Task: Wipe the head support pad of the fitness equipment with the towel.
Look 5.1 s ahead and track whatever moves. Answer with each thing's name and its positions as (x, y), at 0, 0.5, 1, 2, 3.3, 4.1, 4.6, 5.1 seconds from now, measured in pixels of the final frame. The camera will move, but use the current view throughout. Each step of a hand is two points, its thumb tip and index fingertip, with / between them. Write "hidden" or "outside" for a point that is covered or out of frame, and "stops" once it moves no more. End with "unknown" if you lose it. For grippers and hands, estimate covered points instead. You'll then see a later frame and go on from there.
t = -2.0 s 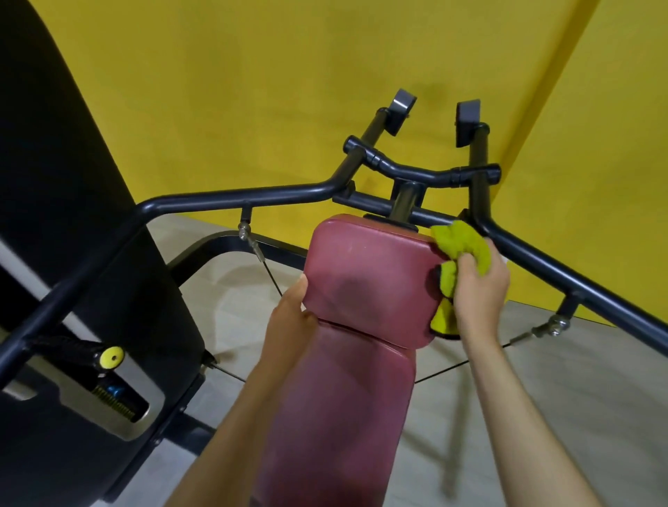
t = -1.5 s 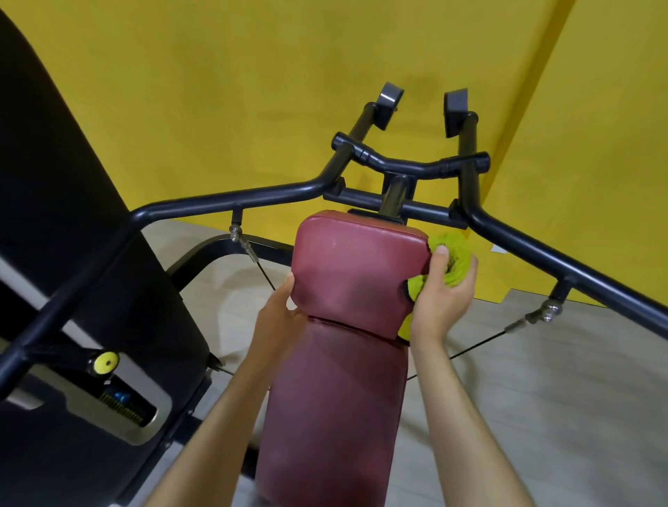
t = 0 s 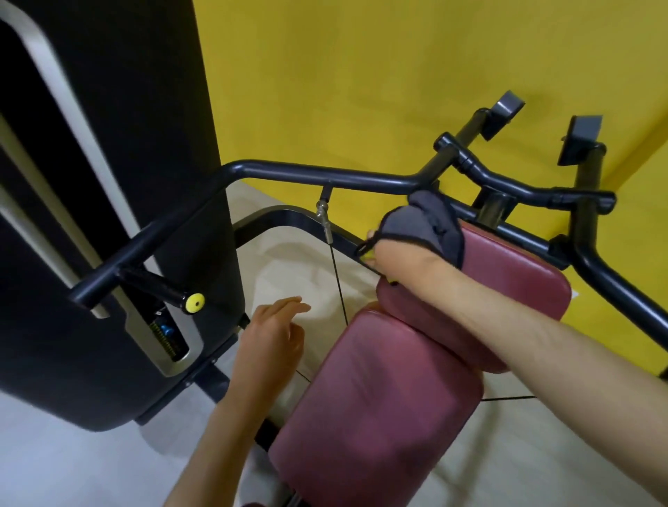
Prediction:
yellow and gray towel: (421, 229) (411, 294) (417, 327) (520, 279) (457, 451) (422, 491) (430, 479) outside
left hand: (290, 329)/(307, 308) (298, 337)/(318, 321) (328, 345)/(348, 333) (355, 350)/(377, 332) (409, 420)/(434, 398) (377, 465)/(402, 447) (353, 473)/(376, 459) outside/(373, 499)
right hand: (374, 245)/(390, 258) (377, 297)/(376, 302) (386, 340)/(367, 357) (495, 307)/(501, 255) (466, 441)/(450, 442) (438, 473)/(436, 463) (444, 465)/(442, 458) (414, 506)/(413, 496)

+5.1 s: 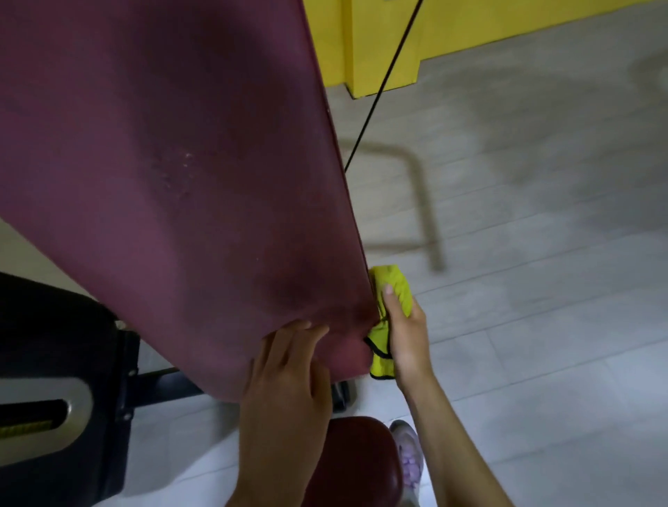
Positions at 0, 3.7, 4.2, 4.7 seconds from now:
yellow and gray towel: (385, 317) hidden (207, 451) (207, 461)
left hand: (311, 364)/(324, 330) (144, 486)/(145, 461) (119, 490)/(116, 479) (168, 450)/(199, 445)

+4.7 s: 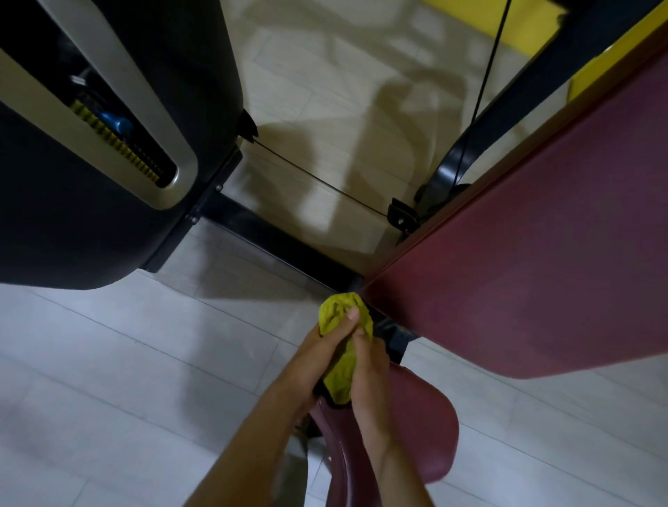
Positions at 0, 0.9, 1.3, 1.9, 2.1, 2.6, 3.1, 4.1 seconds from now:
yellow and gray towel: (343, 337) (361, 281) (403, 242) outside outside outside outside outside
left hand: (360, 314)/(364, 324) (364, 255)/(362, 260) (405, 223)/(407, 212) outside outside outside outside outside
right hand: (357, 335)/(361, 328) (460, 375)/(466, 367) (476, 389)/(482, 378) (582, 354)/(632, 302) (577, 382)/(620, 324) (614, 397)/outside outside outside

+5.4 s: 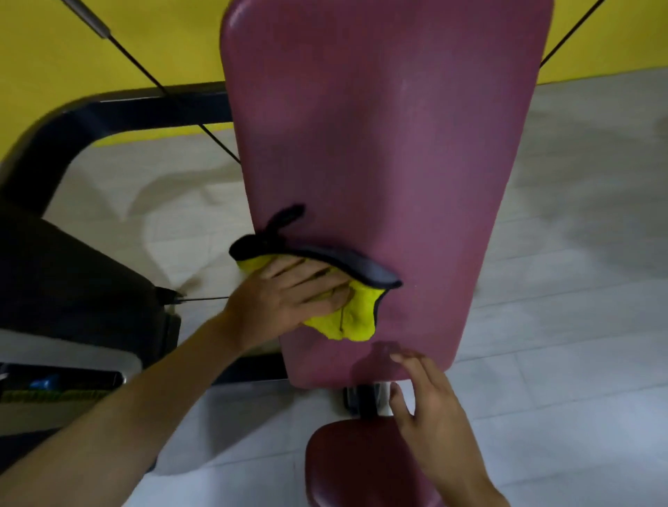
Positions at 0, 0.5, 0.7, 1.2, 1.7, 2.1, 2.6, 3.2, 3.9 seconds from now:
yellow and gray towel: (329, 290) (348, 238) (396, 241) (429, 247) (447, 321) (461, 234) (444, 354) (431, 347) (397, 370)
left hand: (321, 286)/(344, 282) (344, 235)/(369, 217) (381, 246)/(406, 225) (426, 241)/(447, 235) (446, 322)/(457, 320) (457, 242)/(478, 228) (434, 368)/(455, 356) (412, 346)/(436, 343) (390, 371)/(393, 372)
right hand: (394, 391)/(391, 359) (408, 396)/(403, 365) (413, 391)/(409, 362) (444, 395)/(440, 365) (488, 418)/(483, 397) (492, 398)/(484, 375) (487, 439)/(486, 419) (496, 461)/(494, 438) (454, 454)/(453, 435)

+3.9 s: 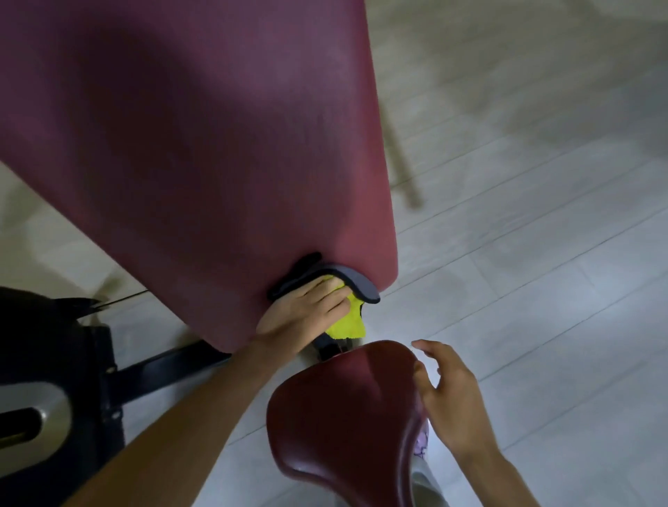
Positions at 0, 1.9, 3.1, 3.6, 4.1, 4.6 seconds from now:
yellow and gray towel: (336, 296) (202, 266) (130, 284) (208, 351) (276, 328) (96, 471)
left hand: (326, 299)/(334, 301) (193, 276)/(220, 264) (150, 284)/(99, 279) (193, 344)/(182, 351) (263, 329)/(266, 320) (76, 427)/(56, 390)
right hand: (416, 365)/(412, 346) (398, 370)/(384, 344) (386, 376)/(365, 356) (393, 356)/(378, 351) (401, 340)/(388, 323) (380, 369)/(352, 333)

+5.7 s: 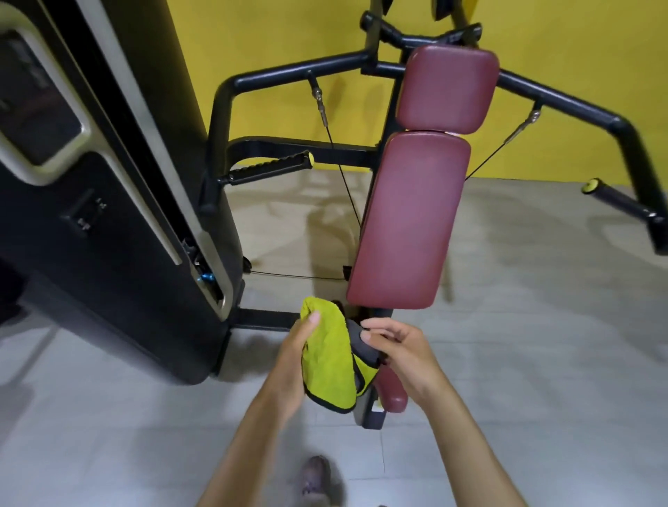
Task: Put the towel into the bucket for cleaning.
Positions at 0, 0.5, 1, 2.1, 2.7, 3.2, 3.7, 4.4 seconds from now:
yellow and gray towel: (335, 353) (337, 497) outside hidden hidden hidden hidden hidden
left hand: (331, 317)/(334, 320) (311, 477)/(321, 466) outside unknown
right hand: (360, 339)/(361, 328) (391, 459)/(395, 454) outside unknown

